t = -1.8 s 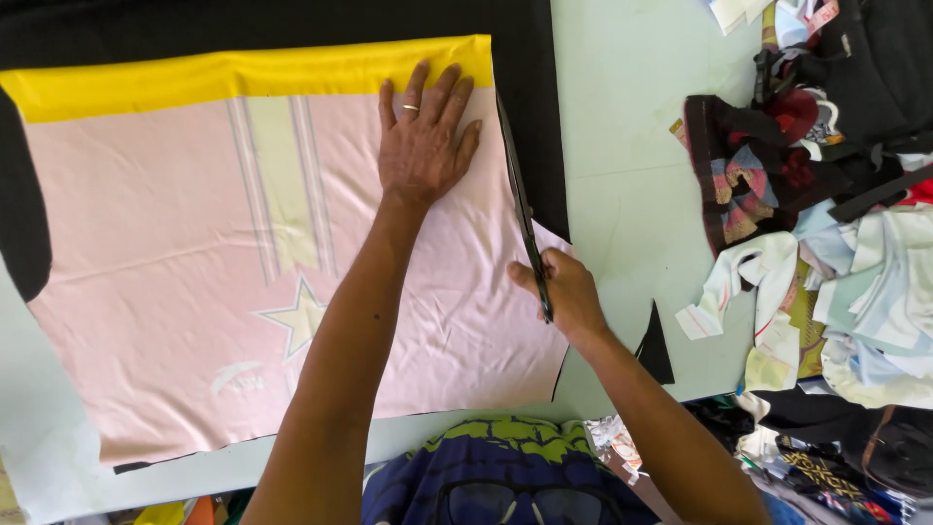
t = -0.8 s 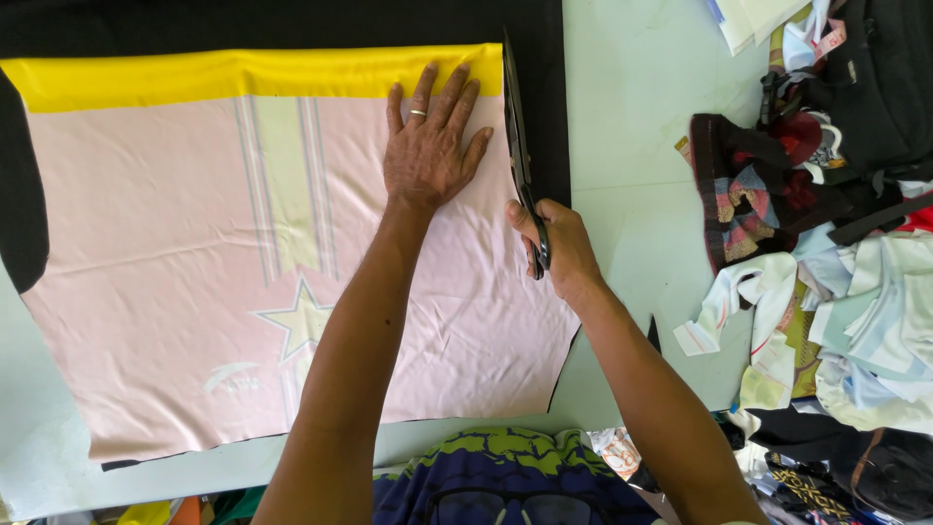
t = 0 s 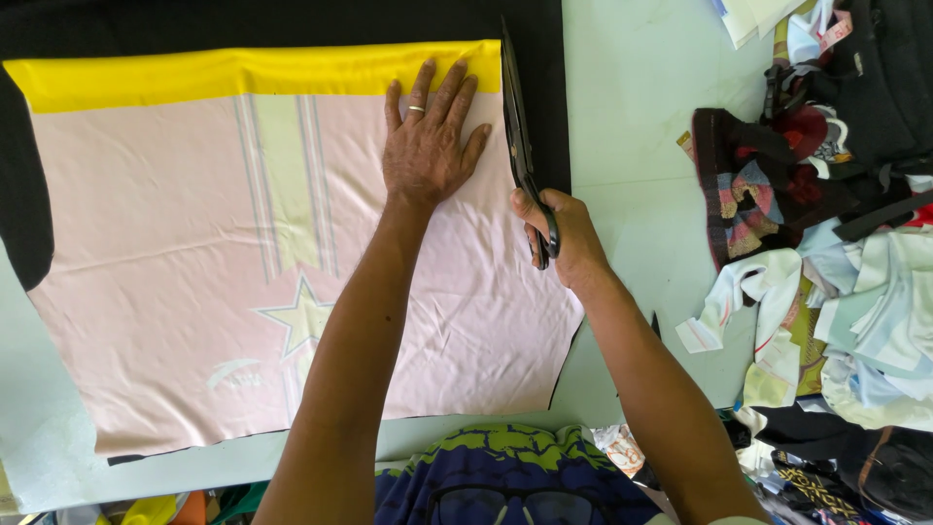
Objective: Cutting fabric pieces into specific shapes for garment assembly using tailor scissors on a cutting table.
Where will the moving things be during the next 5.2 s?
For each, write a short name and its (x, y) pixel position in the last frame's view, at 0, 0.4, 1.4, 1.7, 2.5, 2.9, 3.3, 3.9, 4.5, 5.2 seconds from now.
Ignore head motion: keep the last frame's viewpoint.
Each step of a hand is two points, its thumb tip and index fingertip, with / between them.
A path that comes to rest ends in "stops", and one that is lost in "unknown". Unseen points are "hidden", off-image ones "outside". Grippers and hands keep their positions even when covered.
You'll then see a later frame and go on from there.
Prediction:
black tailor scissors: (523, 163) (549, 202) (522, 160) (524, 162) (660, 333) (662, 317) (663, 315) (637, 331) (645, 345) (621, 399)
pink fabric panel with star and yellow band: (292, 245) (292, 245) (292, 245) (292, 245) (292, 245) (301, 244) (306, 252) (314, 274) (312, 269) (307, 272)
large black fabric sheet: (306, 20) (306, 20) (306, 20) (306, 20) (306, 20) (306, 20) (306, 20) (306, 20) (306, 20) (562, 294)
left hand: (489, 126)/(470, 75) (490, 125)/(472, 72) (486, 126)/(469, 76) (487, 126)/(469, 76) (537, 243)/(538, 233) (564, 270)/(582, 267) (564, 278)/(577, 280) (594, 296)/(583, 290) (507, 297)/(513, 285) (568, 347)/(564, 309)
right hand: (512, 190)/(534, 225) (542, 245)/(577, 271) (501, 195)/(552, 222) (506, 196)/(553, 225) (634, 373)/(659, 387) (639, 356)/(671, 371) (639, 357)/(668, 363) (615, 378)/(637, 383) (618, 388)/(633, 392) (621, 449)/(619, 454)

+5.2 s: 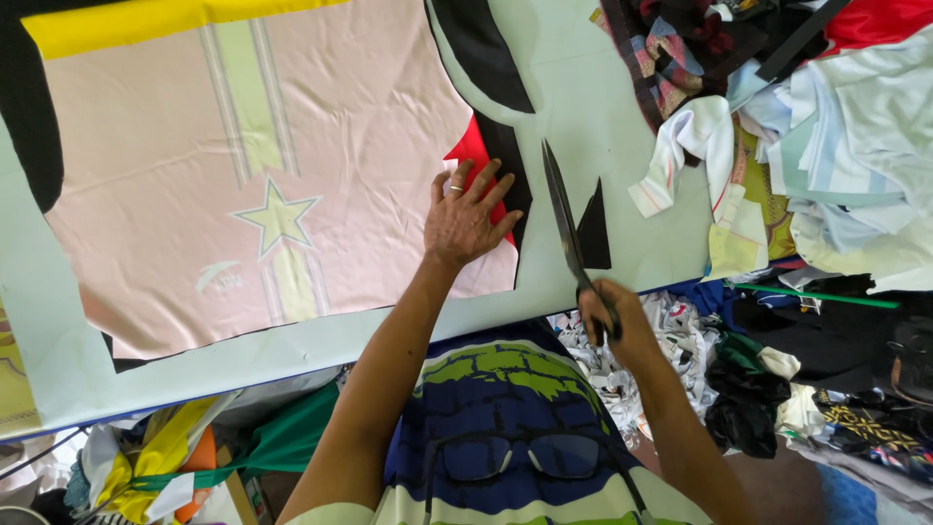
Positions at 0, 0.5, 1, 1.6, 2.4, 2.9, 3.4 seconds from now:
black tailor scissors: (573, 251) (572, 294) (561, 300) (562, 303) (559, 298) (547, 271) (539, 257)
left hand: (518, 213)/(509, 179) (518, 196)/(528, 189) (513, 199)/(517, 195) (513, 203)/(517, 194) (512, 209)/(523, 184) (514, 218)/(511, 198) (515, 218)/(511, 198)
right hand: (579, 295)/(582, 308) (587, 338)/(576, 355) (576, 347)/(568, 362) (577, 344)/(569, 361) (576, 335)/(569, 358) (566, 307)/(550, 326) (560, 285)/(537, 305)

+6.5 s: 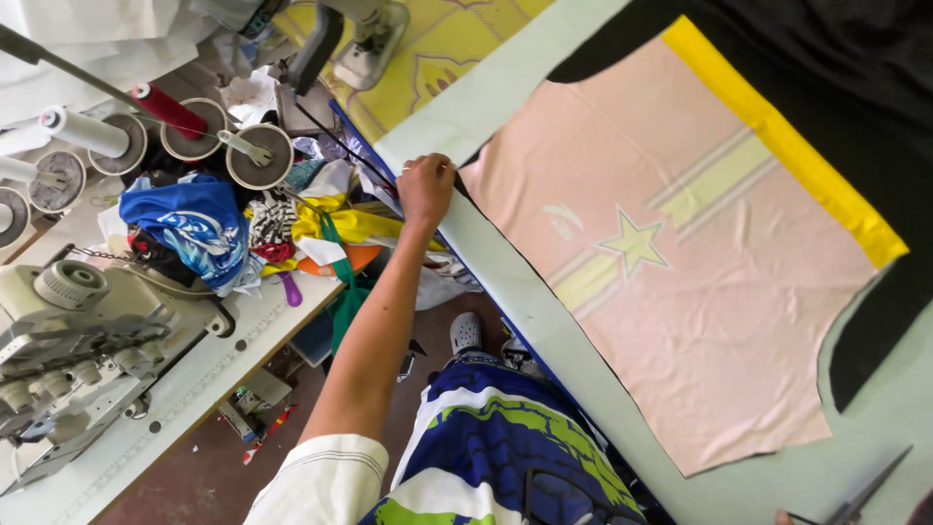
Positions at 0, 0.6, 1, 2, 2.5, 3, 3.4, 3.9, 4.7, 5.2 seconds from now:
black tailor scissors: hidden hidden (838, 510) (796, 325) (845, 369) (897, 415) (600, 337) (557, 253) (564, 219) (571, 221)
pink fabric panel with star and yellow band: (685, 241) (685, 241) (685, 241) (677, 218) (780, 246) (799, 289) (766, 281) stops
large black fabric sheet: (831, 88) outside outside outside (840, 40) (818, 62) (791, 28) outside outside outside
left hand: (455, 169)/(449, 166) (461, 171)/(454, 170) (463, 173)/(453, 162) (569, 216)/(570, 168) (659, 309)/(645, 252) (646, 210)/(658, 196) (624, 190)/(640, 196) (607, 197)/(620, 209) stops

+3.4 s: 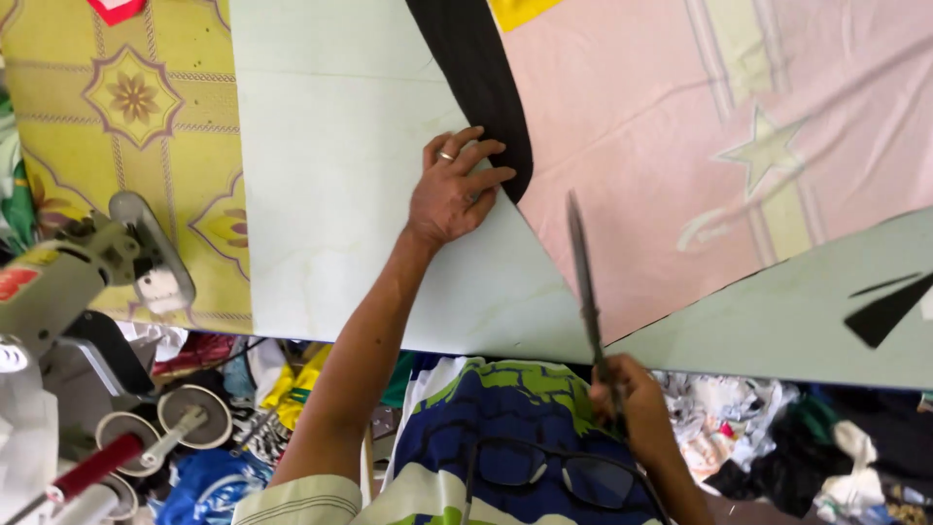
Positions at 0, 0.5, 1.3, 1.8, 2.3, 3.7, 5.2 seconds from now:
black tailor scissors: (590, 316) (488, 297) (465, 269) (472, 269) (504, 266) (550, 193) (526, 96)
large black fabric sheet: (474, 73) (312, 97) outside outside (157, 40) outside outside
right hand: (600, 389)/(597, 379) (458, 339)/(461, 351) (433, 290)/(432, 319) (442, 288)/(439, 320) (478, 297)/(481, 328) (541, 227)/(559, 253) (527, 117)/(542, 153)

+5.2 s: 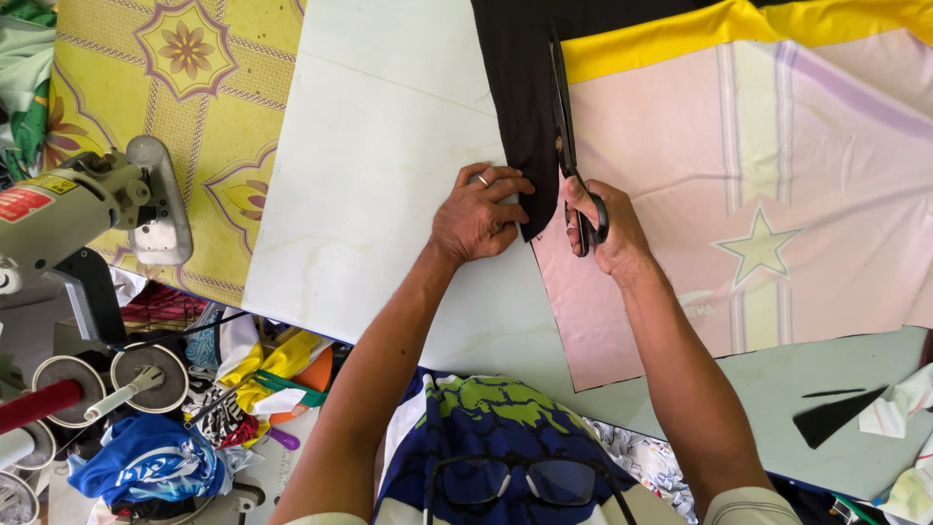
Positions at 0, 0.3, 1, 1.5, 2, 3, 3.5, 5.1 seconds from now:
black tailor scissors: (567, 153) (566, 176) (746, 274) (697, 266) (592, 312) (749, 319) (914, 336) (919, 205)
pink fabric panel with star and yellow band: (755, 187) (755, 187) (755, 187) (710, 223) (560, 247) (557, 244) (547, 236) (547, 236)
large black fabric sheet: (518, 51) (515, 56) (509, 104) (473, 41) (545, 49) (638, 22) (803, 83) (904, 49)
left hand: (513, 221)/(523, 224) (511, 218)/(524, 218) (556, 228)/(541, 174) (507, 240)/(483, 144) (384, 217)/(362, 110) (615, 223)/(609, 173) (716, 236)/(713, 180) (783, 249)/(779, 185)
right hand: (564, 172)/(568, 206) (565, 207)/(571, 238) (708, 327)/(742, 335) (661, 316)/(698, 332) (561, 368)/(591, 373) (708, 365)/(730, 375) (900, 382)/outside outside

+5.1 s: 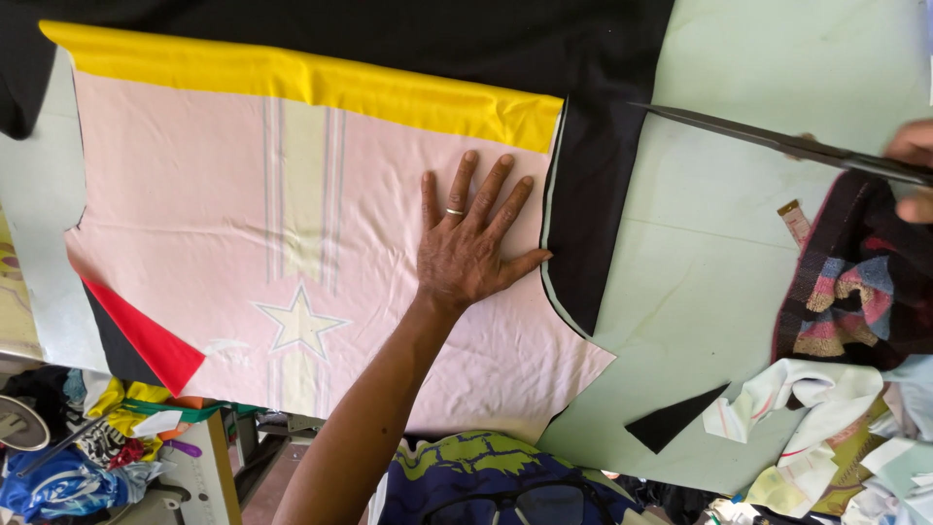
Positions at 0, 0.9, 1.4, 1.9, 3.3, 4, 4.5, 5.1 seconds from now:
black tailor scissors: (809, 147) (744, 104) (721, 101) (667, 89) (627, 85) (549, 81) (499, 69) (395, 63)
pink fabric panel with star and yellow band: (313, 251) (313, 251) (313, 251) (313, 251) (339, 242) (346, 263) (339, 264) (336, 268)
left hand: (552, 255)/(534, 176) (557, 256)/(531, 180) (558, 256)/(531, 180) (554, 257)/(527, 177) (170, 67)/(179, 64) (226, 152)/(192, 133) (222, 156)/(190, 130) (237, 163)/(177, 116)
right hand: (891, 219)/(878, 174) (809, 165)/(825, 137) (782, 166)/(825, 145) (719, 151)/(769, 123) (688, 148)/(711, 113) (602, 140)/(636, 105) (538, 127)/(572, 98) (431, 122)/(480, 102)

